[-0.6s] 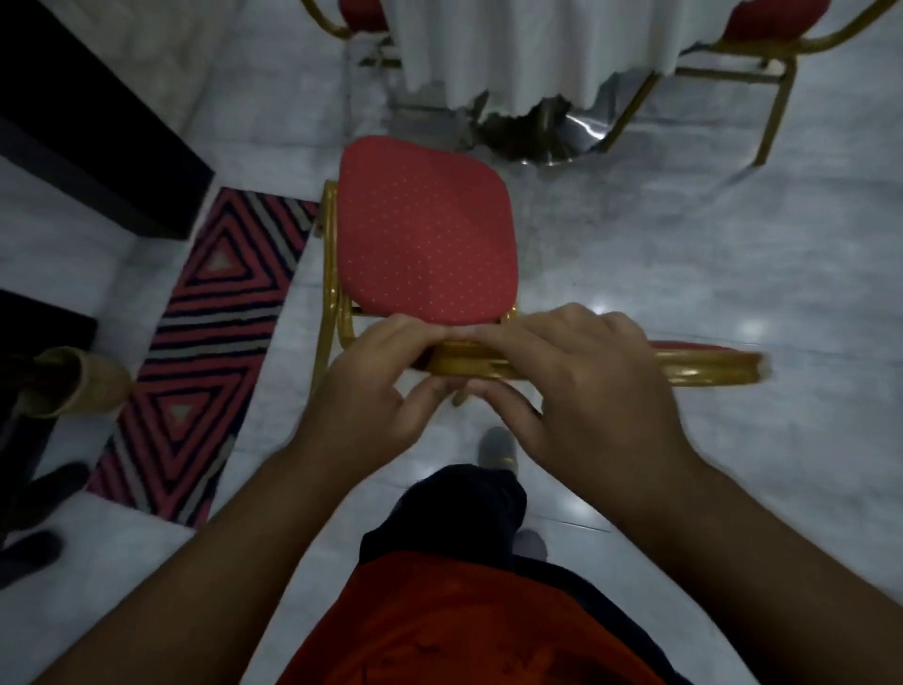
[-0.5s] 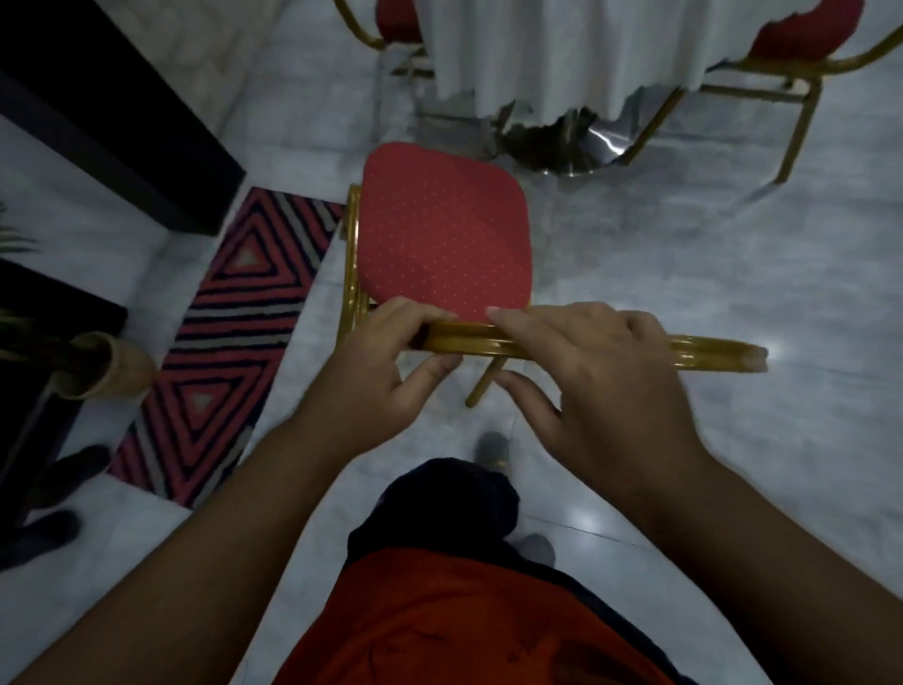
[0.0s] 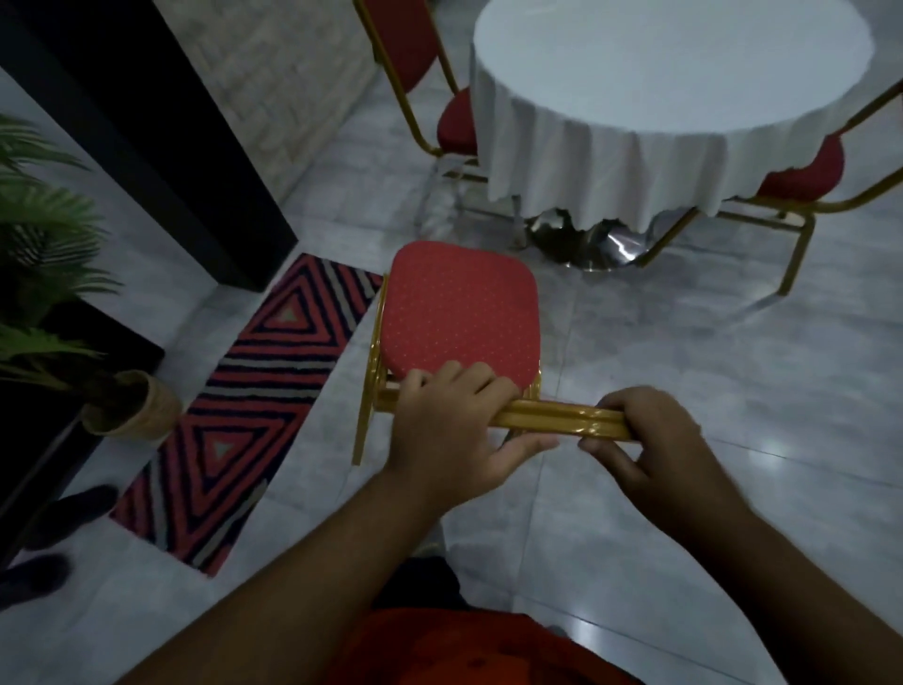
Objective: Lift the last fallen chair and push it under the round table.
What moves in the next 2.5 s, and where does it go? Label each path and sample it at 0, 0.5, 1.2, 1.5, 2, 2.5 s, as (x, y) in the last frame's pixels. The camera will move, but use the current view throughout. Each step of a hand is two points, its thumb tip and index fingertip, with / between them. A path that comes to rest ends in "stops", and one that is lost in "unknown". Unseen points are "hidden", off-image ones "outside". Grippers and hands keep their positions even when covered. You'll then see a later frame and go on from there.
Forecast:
red padded chair with gold frame: (463, 346) (429, 275) (604, 189) (612, 160) stops
left hand: (554, 431)/(508, 404) (463, 345)/(435, 333) (588, 240)/(575, 234) (603, 201)/(593, 200) (605, 189)/(582, 193) (604, 180)/(582, 187)
right hand: (583, 438)/(594, 421) (492, 349)/(508, 334) (612, 250)/(628, 241) (627, 200)/(634, 207) (637, 191)/(651, 204) (644, 187)/(654, 197)

